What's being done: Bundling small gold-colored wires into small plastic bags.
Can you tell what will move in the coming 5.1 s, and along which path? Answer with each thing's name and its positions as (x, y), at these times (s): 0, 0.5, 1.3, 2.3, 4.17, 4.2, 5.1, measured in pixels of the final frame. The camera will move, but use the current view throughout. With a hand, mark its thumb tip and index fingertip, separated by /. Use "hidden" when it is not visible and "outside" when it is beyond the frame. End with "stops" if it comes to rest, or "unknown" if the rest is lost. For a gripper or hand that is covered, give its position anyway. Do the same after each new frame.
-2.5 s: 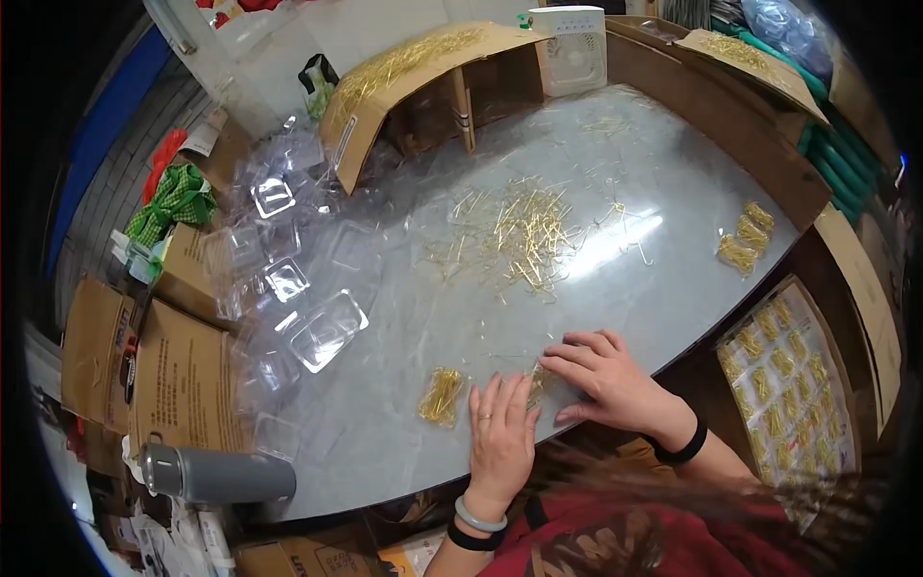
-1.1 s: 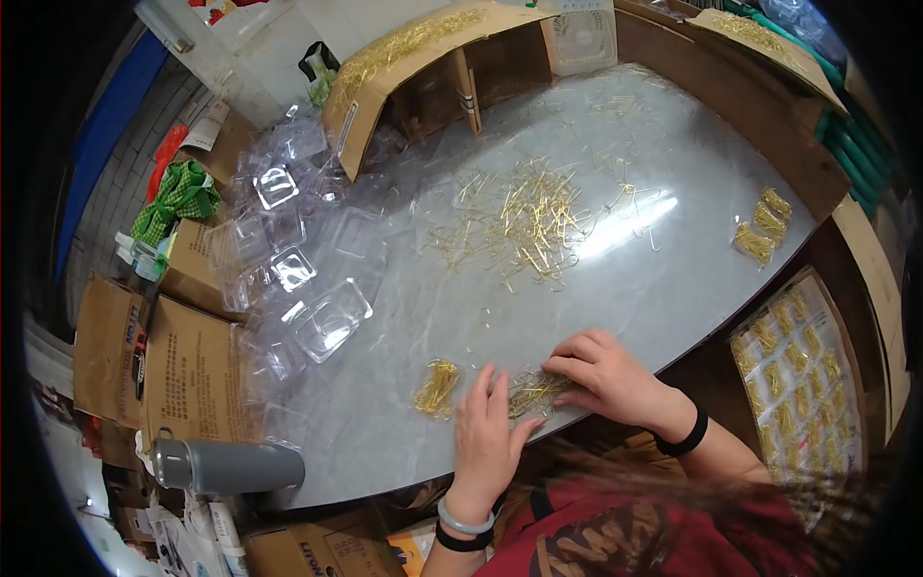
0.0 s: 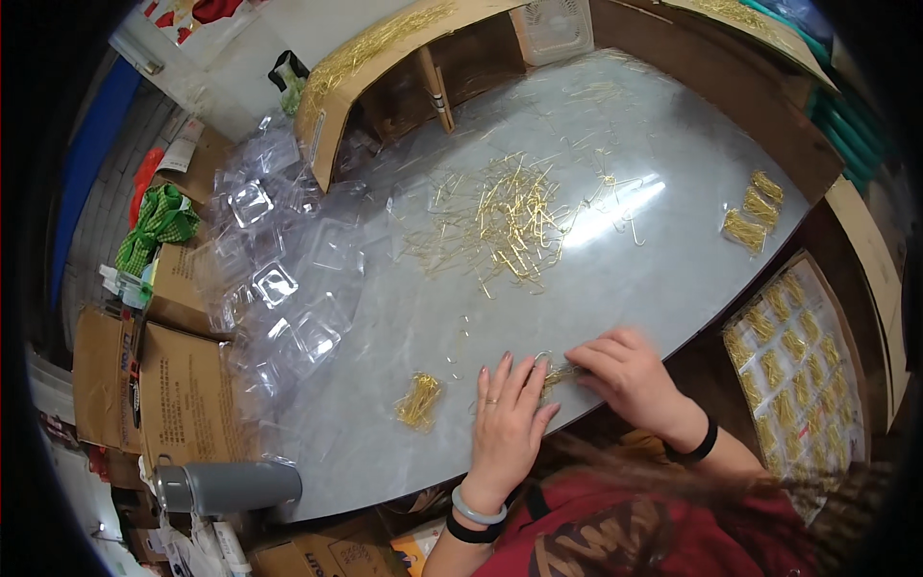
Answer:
small bunch of gold wires: (549, 379) (543, 383) (542, 384) hidden (520, 404) (521, 403) (537, 392)
left hand: (555, 408)/(540, 361) (531, 408)/(525, 362) (542, 403)/(531, 360) (527, 401)/(482, 349) (502, 421)/(474, 389) (502, 420)/(476, 389) (536, 406)/(522, 365)
right hand: (583, 384)/(571, 354) (596, 369)/(590, 359) (573, 383)/(560, 368) (522, 395)/(506, 370) (534, 423)/(516, 377) (536, 426)/(516, 374) (555, 415)/(530, 354)

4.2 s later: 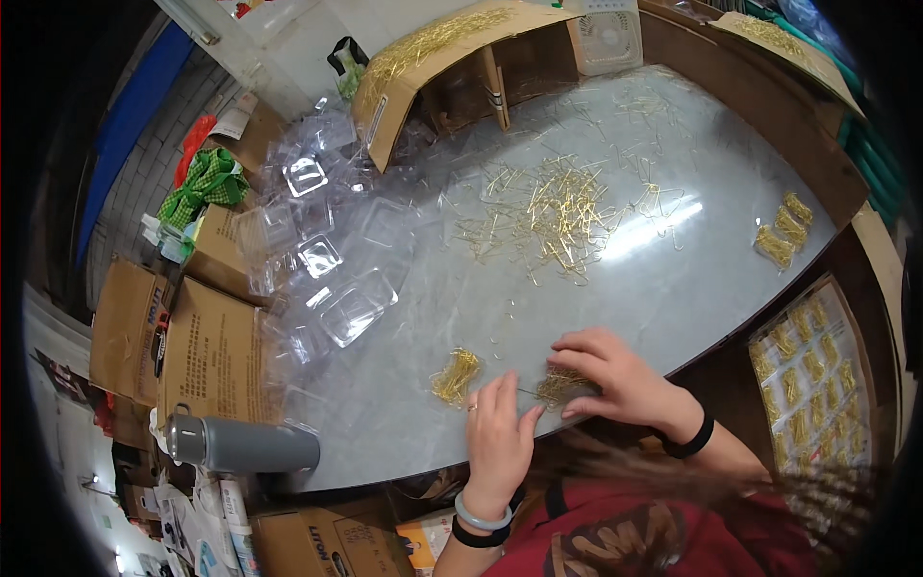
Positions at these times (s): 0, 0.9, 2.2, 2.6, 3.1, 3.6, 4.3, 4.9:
small bunch of gold wires: (557, 388) (572, 380) (572, 383) (575, 382) (572, 391) (548, 393) (554, 387) (555, 391)
left hand: (534, 406)/(513, 372) (568, 396)/(559, 353) (575, 408)/(554, 371) (590, 424)/(561, 362) (578, 417)/(556, 356) (533, 436)/(532, 376) (552, 411)/(547, 374) (546, 407)/(542, 370)
right hand: (567, 413)/(555, 359) (587, 405)/(571, 340) (600, 408)/(584, 358) (605, 384)/(590, 361) (590, 414)/(566, 356) (575, 397)/(556, 374) (583, 390)/(562, 370) (571, 403)/(546, 357)

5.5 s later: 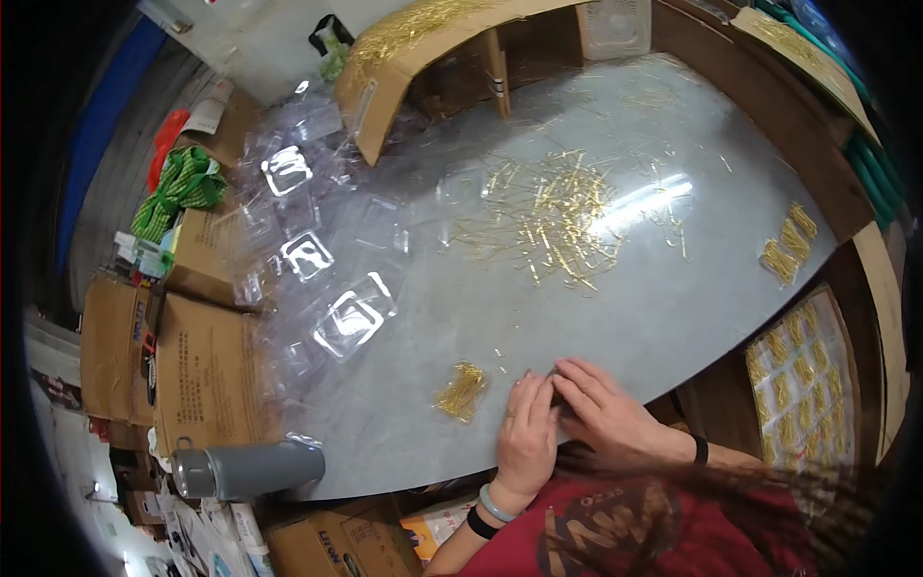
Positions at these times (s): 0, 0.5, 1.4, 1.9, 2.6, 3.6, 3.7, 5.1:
clear plastic tray: hidden (363, 428) (363, 428) (361, 417) (536, 404) (541, 467) (542, 470) (570, 392)
small bunch of gold wires: (557, 402) (561, 376) (549, 392) (558, 389) (555, 391) (542, 465) (544, 470) (570, 392)
left hand: (552, 407)/(548, 378) (557, 407)/(556, 379) (542, 417)/(532, 393) (346, 434)/(355, 445) (527, 417)/(532, 420) (542, 482)/(541, 486) (542, 485)/(540, 489) (571, 418)/(552, 387)
right hand: (568, 424)/(555, 379) (591, 405)/(567, 380) (589, 399)/(558, 372) (592, 401)/(568, 371) (580, 398)/(563, 373) (576, 464)/(549, 438) (577, 472)/(549, 450) (592, 388)/(599, 373)

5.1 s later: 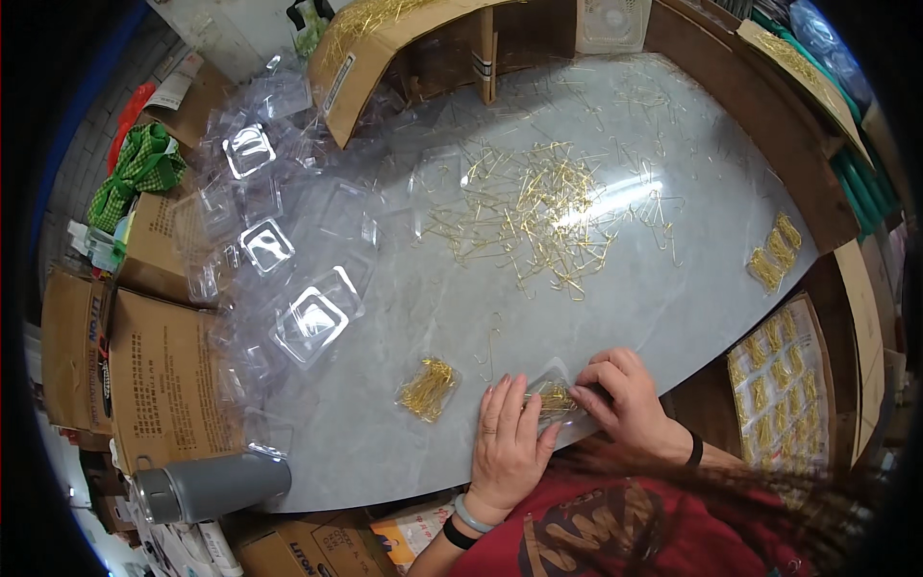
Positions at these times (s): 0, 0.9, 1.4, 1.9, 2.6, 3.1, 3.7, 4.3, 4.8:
clear plastic tray: (555, 400) (551, 397) (549, 397) (535, 396) (502, 338) stops
small bunch of gold wires: (555, 400) (552, 400) (551, 400) (535, 398) (503, 339) stops
small bunch of gold wires: hidden hidden hidden hidden hidden (594, 371) (569, 401) (567, 397) (559, 416)
left hand: (553, 425)/(534, 394) (551, 424)/(535, 393) (562, 430)/(539, 393) (551, 424)/(535, 395) (554, 409)/(545, 379) (572, 419)/(537, 371) (570, 419)/(558, 371) (569, 413)/(551, 376) (561, 431)/(552, 381)
right hand: (576, 394)/(584, 379) (651, 231)/(647, 196) (631, 210)/(623, 181) (646, 301)/(657, 247) (616, 346)/(608, 319) (611, 390)/(612, 353) (593, 381)/(570, 350) (591, 354)/(587, 318) (588, 413)/(570, 396)

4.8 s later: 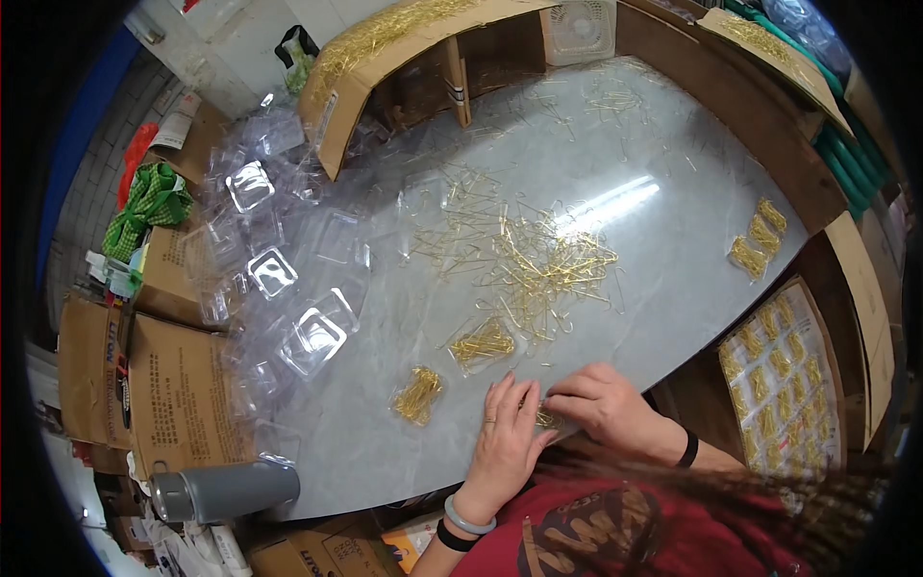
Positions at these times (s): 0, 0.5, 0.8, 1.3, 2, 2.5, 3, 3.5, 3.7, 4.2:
small bunch of gold wires: (545, 417) (546, 408) (548, 407) (550, 407) (531, 416) (519, 407) (530, 403) (530, 407) (535, 408) (539, 405)
left hand: (550, 432)/(535, 384) (551, 421)/(537, 385) (550, 421)/(537, 386) (546, 418)/(540, 392) (524, 433)/(512, 382) (509, 433)/(486, 397) (526, 431)/(511, 390) (521, 420)/(518, 393) (521, 437)/(524, 397) (524, 429)/(528, 395)
right hand: (574, 413)/(553, 398) (570, 380)/(558, 361) (563, 362)/(552, 352) (560, 378)/(554, 353) (543, 429)/(525, 395) (549, 428)/(529, 391) (563, 421)/(541, 389) (536, 439)/(520, 379) (546, 426)/(527, 383) (558, 422)/(533, 391)

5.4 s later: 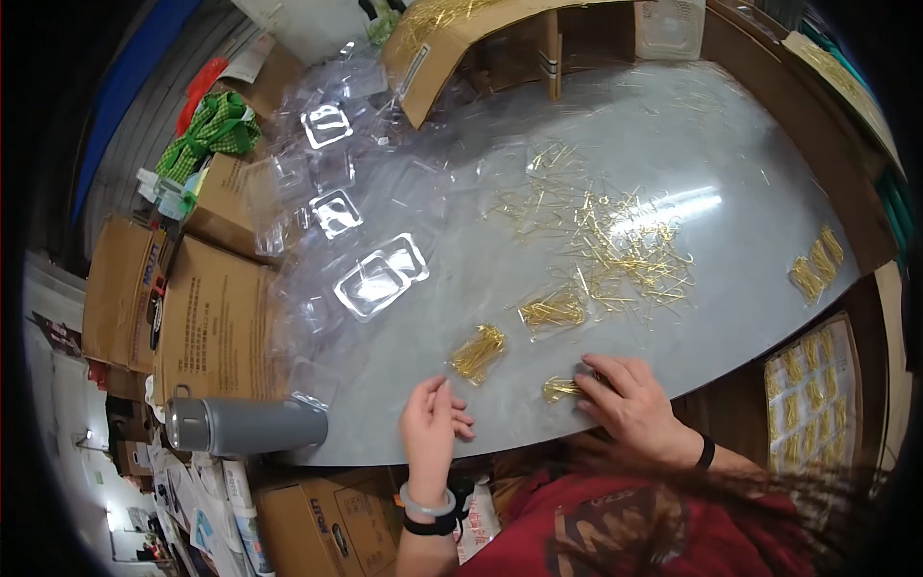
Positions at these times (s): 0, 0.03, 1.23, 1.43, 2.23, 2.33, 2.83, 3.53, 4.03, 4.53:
clear plastic tray of gold wires: (477, 353) (477, 353) (568, 464) (561, 467) (558, 406) (561, 401) (566, 405) (560, 398) (557, 401) (552, 393)
small bunch of gold wires: (562, 387) (562, 387) (560, 418) (559, 462) hidden hidden hidden hidden hidden hidden
left hand: (447, 387)/(450, 383) (448, 381)/(452, 379) (536, 465)/(544, 468) (536, 467)/(546, 470) (557, 428)/(536, 383) (560, 428)/(538, 380) (559, 427)/(549, 384) (557, 422)/(548, 383) (561, 422)/(543, 381) (553, 410)/(540, 380)
right hand: (587, 407)/(580, 377) (585, 408)/(580, 377) (597, 425)/(573, 404) (590, 470)/(566, 458) (570, 400)/(564, 368) (586, 401)/(579, 359) (597, 400)/(598, 380) (562, 422)/(565, 362) (570, 412)/(575, 360) (570, 413)/(566, 373)

